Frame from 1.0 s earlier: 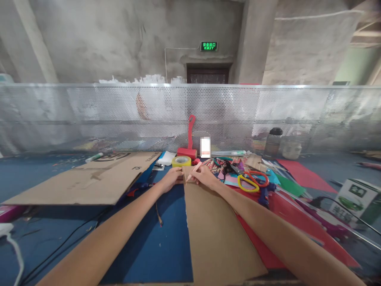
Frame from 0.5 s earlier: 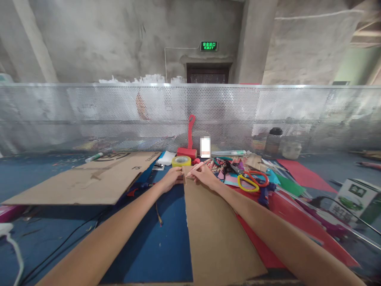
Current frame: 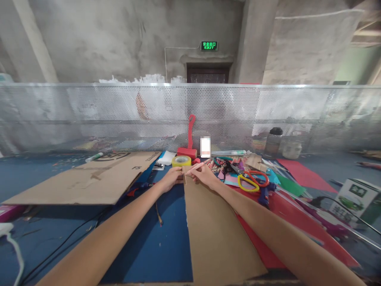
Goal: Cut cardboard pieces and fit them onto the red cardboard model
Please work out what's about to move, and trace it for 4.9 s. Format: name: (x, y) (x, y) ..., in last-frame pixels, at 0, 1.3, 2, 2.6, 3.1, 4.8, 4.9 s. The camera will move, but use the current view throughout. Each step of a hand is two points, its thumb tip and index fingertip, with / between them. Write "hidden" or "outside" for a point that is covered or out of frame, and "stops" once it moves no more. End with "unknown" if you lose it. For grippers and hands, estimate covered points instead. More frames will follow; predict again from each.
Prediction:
rectangular brown cardboard piece: (215, 226) (215, 226) (216, 226) (216, 226) (216, 226) (205, 144) (202, 151)
pink pen: (197, 167) (196, 168) (198, 166) (197, 165) (197, 166) (168, 186) (168, 186)
left hand: (187, 174)/(189, 171) (186, 174)/(189, 172) (188, 174)/(188, 171) (187, 174)/(189, 171) (187, 174)/(188, 171) (164, 150)/(167, 152) (163, 151)/(170, 154)
right hand: (190, 171)/(189, 172) (191, 171)/(190, 174) (188, 169)/(189, 171) (189, 169)/(190, 171) (190, 170)/(190, 172) (216, 148)/(214, 151) (218, 149)/(219, 150)

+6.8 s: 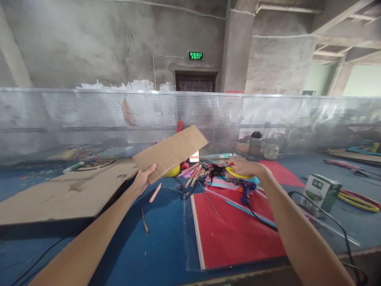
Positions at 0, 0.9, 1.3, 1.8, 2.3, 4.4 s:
rectangular brown cardboard piece: (171, 153) (176, 144) (177, 144) (178, 144) (179, 144) (181, 143)
left hand: (157, 166)/(154, 160) (160, 162)/(159, 157) (160, 162)/(159, 158) (160, 162)/(160, 157) (161, 161)/(161, 157) (163, 163)/(163, 159)

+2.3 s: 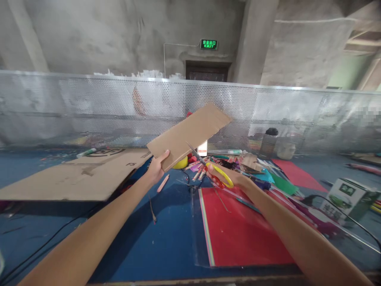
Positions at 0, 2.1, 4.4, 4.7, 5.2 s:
rectangular brown cardboard piece: (189, 135) (191, 134) (150, 132) (148, 131) (156, 134)
scissors with yellow and red handles: (213, 172) (214, 173) (222, 172) (222, 171) (217, 172)
right hand: (207, 168)/(210, 176) (203, 165)/(208, 177) (214, 167)/(219, 174) (214, 169)/(219, 175) (208, 169)/(212, 175)

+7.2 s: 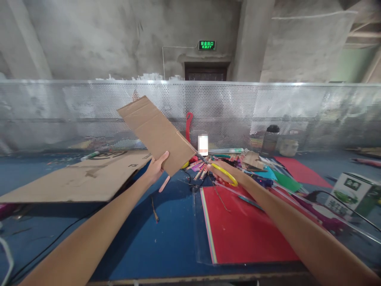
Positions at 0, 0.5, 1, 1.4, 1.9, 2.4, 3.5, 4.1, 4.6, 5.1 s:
rectangular brown cardboard piece: (157, 135) (157, 136) (156, 136) (155, 138) (155, 137) (158, 139) (159, 138) (160, 136) (165, 141) (165, 140)
left hand: (169, 153)/(167, 148) (168, 154)/(167, 150) (168, 153)/(167, 149) (169, 156)/(167, 151) (168, 156)/(168, 151) (170, 157)/(168, 152) (172, 157)/(170, 152) (173, 159)/(173, 154) stops

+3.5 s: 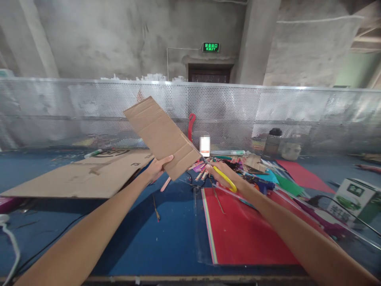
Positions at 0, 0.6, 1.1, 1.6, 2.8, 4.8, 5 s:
rectangular brown cardboard piece: (162, 138) (164, 136) (168, 141) (168, 140) (172, 141) stops
left hand: (174, 157)/(172, 152) (176, 159)/(176, 154) (177, 159)/(176, 155) (178, 160)/(179, 155) (181, 160)/(181, 156) stops

